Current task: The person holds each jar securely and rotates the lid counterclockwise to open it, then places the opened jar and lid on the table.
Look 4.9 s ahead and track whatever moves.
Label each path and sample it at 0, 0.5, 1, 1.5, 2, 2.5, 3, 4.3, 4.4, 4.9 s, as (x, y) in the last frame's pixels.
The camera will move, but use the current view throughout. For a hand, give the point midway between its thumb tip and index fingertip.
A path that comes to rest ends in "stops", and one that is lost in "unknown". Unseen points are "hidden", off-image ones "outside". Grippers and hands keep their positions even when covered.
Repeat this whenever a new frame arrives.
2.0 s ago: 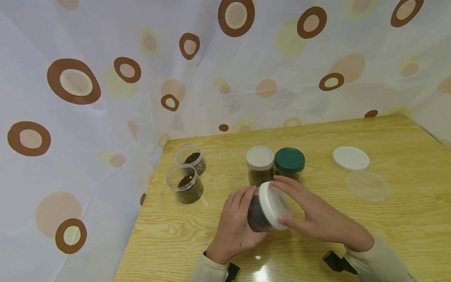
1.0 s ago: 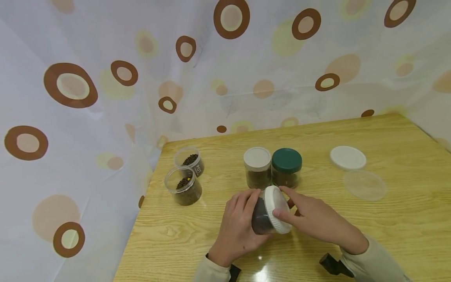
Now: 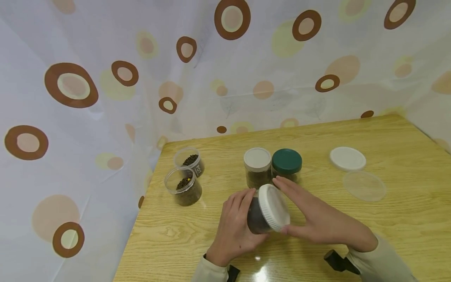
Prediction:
right hand: (279, 200) (281, 193) (277, 195) (274, 200) (273, 201) (274, 200) (281, 191) (277, 204) stops

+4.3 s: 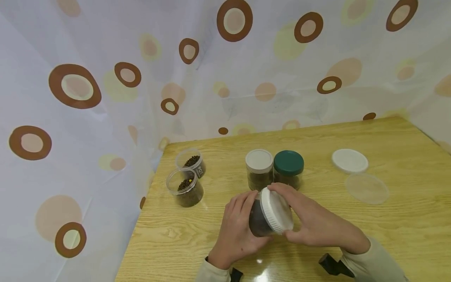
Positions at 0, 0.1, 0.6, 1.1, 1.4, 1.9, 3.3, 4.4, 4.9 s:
wide clear plastic jar of dark beans: (261, 217) (260, 216) (258, 216) (258, 216) (260, 217) (261, 217) (218, 218) (181, 219) (179, 217)
left hand: (270, 210) (270, 210) (268, 209) (268, 210) (268, 210) (269, 210) (223, 212) (187, 220) (186, 219)
right hand: (279, 206) (278, 205) (278, 203) (282, 190) (277, 194) (275, 198) (283, 198) (280, 204) (283, 206)

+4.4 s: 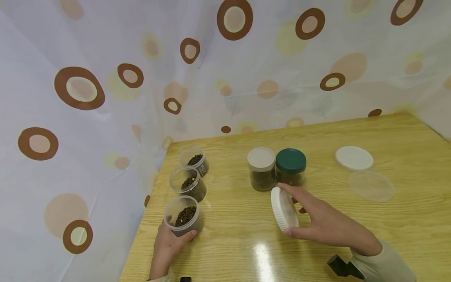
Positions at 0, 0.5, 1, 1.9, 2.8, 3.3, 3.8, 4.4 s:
large white ribbed lid: (285, 211) (287, 212) (283, 213) (338, 218) (381, 221) (383, 214) (382, 213) (386, 211)
left hand: (190, 219) (189, 217) (188, 208) (210, 203) (215, 204) (216, 205) (216, 205) (226, 197)
right hand: (281, 203) (284, 204) (285, 204) (335, 211) (375, 215) (376, 209) (372, 199) (337, 185)

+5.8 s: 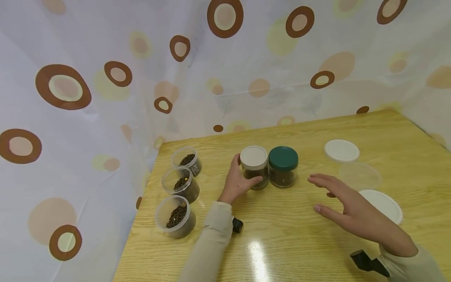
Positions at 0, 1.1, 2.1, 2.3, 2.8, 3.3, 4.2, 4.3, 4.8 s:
narrow clear jar of dark beans: (255, 174) (255, 173) (265, 192) (270, 199) (273, 204) (269, 205) (267, 211) stops
small off-white lid: (254, 157) (254, 157) (274, 180) (282, 189) (288, 195) (285, 198) (283, 203) stops
left hand: (256, 163) (258, 164) (276, 185) (281, 192) (283, 198) (280, 201) (279, 207) stops
right hand: (311, 191) (312, 197) (297, 182) (289, 182) (283, 188) (282, 188) (276, 197) stops

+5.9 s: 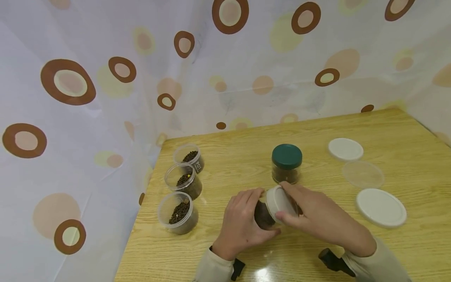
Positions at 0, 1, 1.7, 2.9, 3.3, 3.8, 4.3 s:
right hand: (280, 196) (280, 198) (286, 187) (278, 200) (287, 185) (285, 191) (279, 202)

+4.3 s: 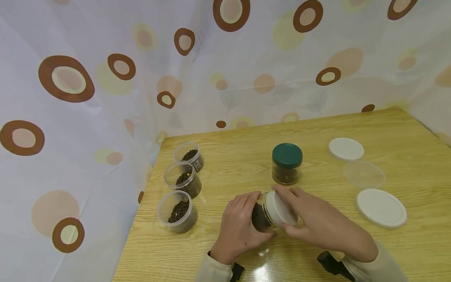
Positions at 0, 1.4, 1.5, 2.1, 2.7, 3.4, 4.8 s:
right hand: (279, 202) (280, 194) (279, 194) (277, 210) (275, 204) (281, 191) (277, 204)

